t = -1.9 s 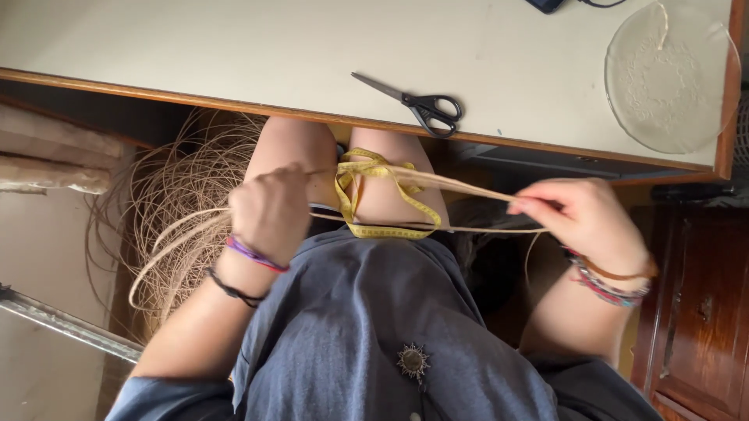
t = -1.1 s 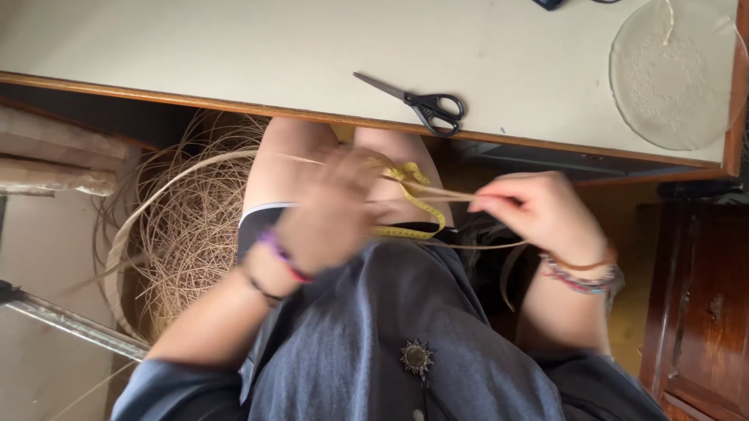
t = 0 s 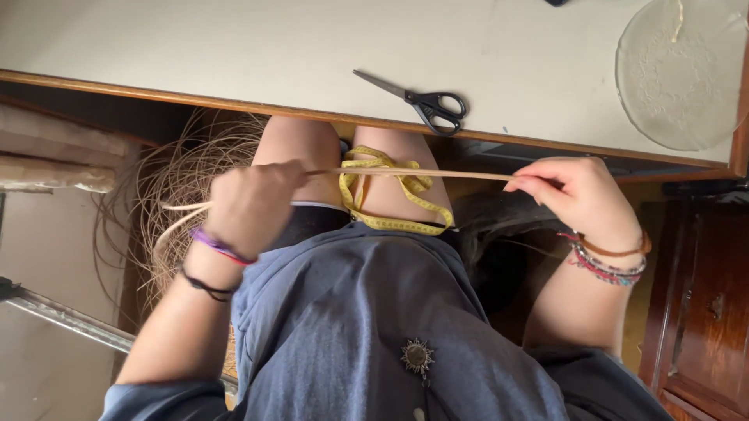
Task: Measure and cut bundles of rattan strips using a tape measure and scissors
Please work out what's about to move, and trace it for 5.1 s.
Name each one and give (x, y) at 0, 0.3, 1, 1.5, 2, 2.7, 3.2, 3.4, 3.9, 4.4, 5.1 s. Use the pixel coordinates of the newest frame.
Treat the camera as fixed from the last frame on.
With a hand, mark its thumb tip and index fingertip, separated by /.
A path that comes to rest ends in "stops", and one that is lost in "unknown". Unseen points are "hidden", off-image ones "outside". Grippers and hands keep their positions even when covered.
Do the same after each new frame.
black-handled scissors: (417, 99) (417, 99) (417, 99) (417, 99) (417, 99) (417, 99) (417, 118) (424, 121) (425, 203) (422, 206) (430, 102)
bundle of rattan strips: (398, 172) (413, 204) (421, 198) (407, 202) (397, 203) (411, 200) (378, 188) (375, 179) (385, 183) (399, 212) (395, 191)
left hand: (286, 180)/(298, 183) (428, 224)/(424, 171) (348, 218)/(334, 176) (390, 210)/(379, 210) (385, 209)/(377, 218) (409, 205)/(403, 209) (363, 196)/(362, 210) (360, 187)/(361, 205) (371, 190)/(374, 212) (393, 214)/(391, 242) (391, 200)/(401, 210)
right hand: (518, 179)/(506, 188) (422, 206)/(424, 206) (445, 198)/(443, 201) (438, 198)/(442, 205) (415, 199)/(409, 192) (422, 192)/(415, 197) (444, 142)/(433, 100) (444, 142)/(437, 114) (426, 246)/(411, 216) (425, 246)/(415, 228) (451, 129)/(448, 95)

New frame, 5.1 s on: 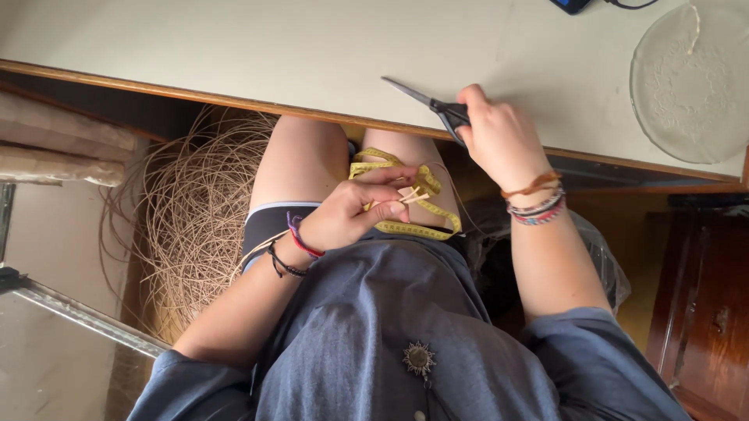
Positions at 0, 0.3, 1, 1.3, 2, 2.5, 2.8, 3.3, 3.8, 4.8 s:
bundle of rattan strips: (407, 199) (407, 187) (397, 144) (397, 142) (390, 199) (415, 191) (406, 173) (427, 197) (408, 216) (419, 185)
left hand: (403, 208)/(412, 218) (401, 194)/(416, 208) (396, 149)/(417, 148) (395, 148)/(414, 154) (367, 212)/(344, 227) (354, 195)/(373, 190) (294, 182)/(309, 183) (361, 204)/(389, 193) (448, 250)/(454, 176) (364, 194)/(384, 177)
right hand: (462, 137)/(461, 103) (450, 119)/(443, 108) (397, 177)/(389, 194) (402, 173)/(395, 183) (459, 215)/(444, 203) (494, 202)/(503, 214) (530, 199)/(539, 216) (505, 203)/(508, 214) (445, 220)/(451, 221) (490, 191)/(486, 196)

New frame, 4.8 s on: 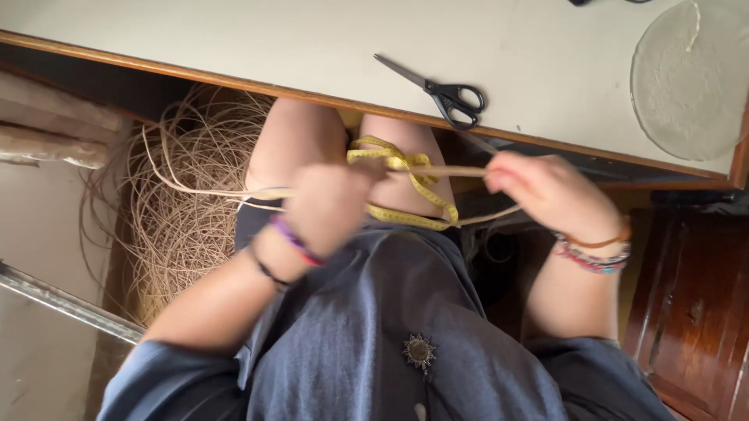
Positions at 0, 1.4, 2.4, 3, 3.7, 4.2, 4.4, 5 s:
black-handled scissors: (435, 90) (435, 90) (435, 90) (435, 90) (435, 90) (435, 90) (437, 89) (453, 197)
bundle of rattan strips: (421, 171) (415, 183) (382, 168) (393, 175) (415, 188) (415, 172) (394, 168) (372, 148)
left hand: (365, 178)/(385, 161) (377, 177)/(383, 187) (300, 172)/(286, 187) (325, 189)/(318, 203) (392, 198)/(383, 197) (407, 181)/(400, 188) (384, 176)/(383, 190) (365, 158)/(368, 177)
right hand: (494, 178)/(488, 183) (464, 189)/(452, 185) (474, 178)/(470, 179) (471, 176)/(466, 178) (455, 184)/(454, 190) (446, 141)/(439, 126) (460, 123)/(460, 80) (458, 232)/(443, 207)

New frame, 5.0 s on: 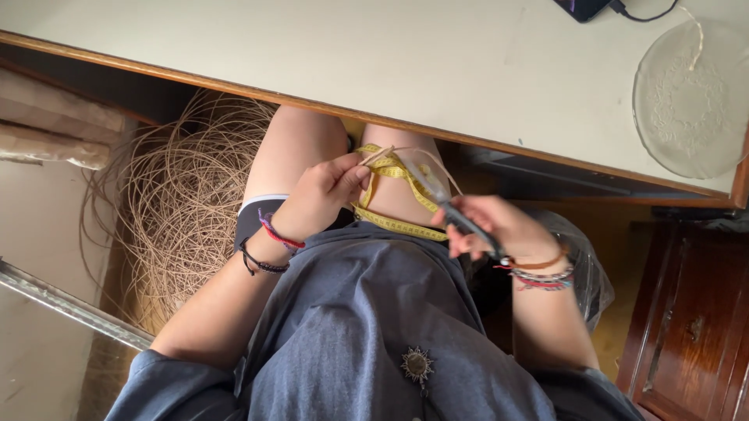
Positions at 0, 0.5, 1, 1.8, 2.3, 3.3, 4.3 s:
black-handled scissors: (452, 213) (431, 201) (453, 163) (451, 100) stops
bundle of rattan strips: (372, 160) (397, 196) (398, 175) (404, 151) (402, 135) (392, 196) (442, 207)
left hand: (366, 170)/(368, 189) (390, 205)/(387, 218) (393, 188)/(392, 206) (402, 166)/(413, 183) (405, 142)/(425, 148) (453, 258)/(459, 217) (439, 212)/(431, 204)
right hand: (457, 247)/(442, 220) (419, 219)/(415, 217) (440, 203)/(439, 179) (423, 177)/(424, 175) (406, 166)/(398, 177) (441, 211)/(425, 199) (459, 209)/(476, 215)

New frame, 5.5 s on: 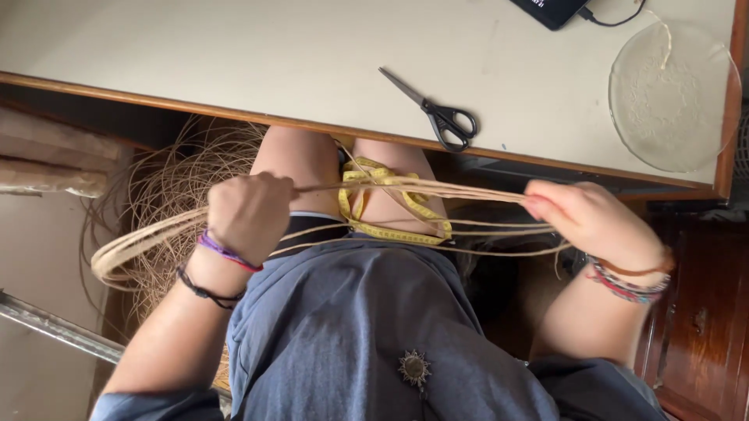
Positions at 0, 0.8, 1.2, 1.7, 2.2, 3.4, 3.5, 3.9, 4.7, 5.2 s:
black-handled scissors: (432, 109) (432, 109) (432, 109) (432, 109) (432, 109) (432, 109) (432, 109) (432, 109) (436, 113) (446, 208)
bundle of rattan strips: (404, 185) (405, 190) (422, 192) (407, 225) (403, 184) (416, 207) (411, 195) (388, 195) (395, 183) (349, 150)
left hand: (288, 190)/(280, 203) (281, 185)/(293, 189) (360, 200)/(370, 201) (431, 242)/(433, 177) (301, 187)/(288, 190) (402, 214)/(404, 202) (362, 196)/(374, 193) (301, 204)/(293, 211) (396, 194)/(393, 190) (348, 163)/(363, 165)
right hand: (526, 204)/(542, 214) (503, 199)/(512, 208) (488, 198)/(495, 206) (437, 217)/(447, 217) (519, 196)/(516, 205) (430, 209)/(420, 201) (451, 200)/(441, 190) (469, 198)/(470, 206) (455, 151)/(451, 108) (437, 233)/(429, 200)

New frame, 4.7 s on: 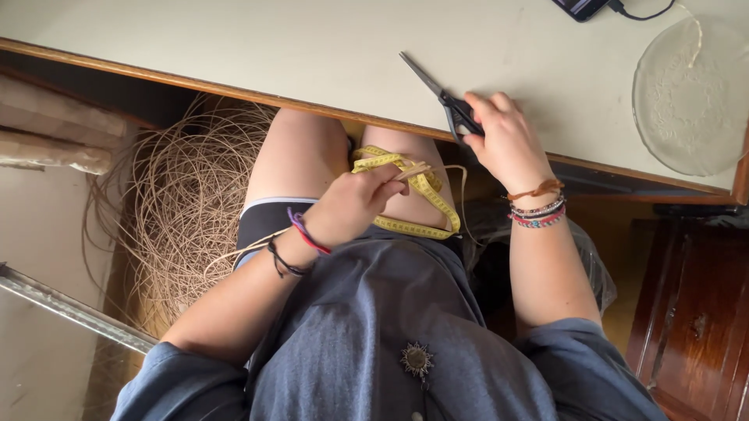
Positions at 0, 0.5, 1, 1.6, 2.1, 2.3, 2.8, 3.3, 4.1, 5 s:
black-handled scissors: (451, 103) (459, 202) (426, 193) (453, 148) (445, 102) stops
bundle of rattan strips: (405, 174) (360, 138) (395, 179) (394, 171) (405, 164) (403, 145) (403, 134) (396, 133) (425, 181) (432, 189)
left hand: (406, 185)/(403, 181) (359, 152)/(374, 154) (389, 187)/(390, 201) (387, 181)/(389, 203) (402, 174)/(404, 196) (404, 153)/(414, 179) (403, 141)/(425, 143) (385, 99)/(407, 102) (358, 179)/(372, 174) (363, 184)/(364, 187)
right hand: (467, 143)/(466, 98) (447, 227)/(440, 192) (421, 214)/(418, 216) (438, 197)/(447, 159) (463, 118)/(460, 104) (431, 186)/(429, 180) (412, 176)/(405, 188) (425, 172)/(425, 204) (507, 201)/(492, 199) (522, 213)/(537, 225)

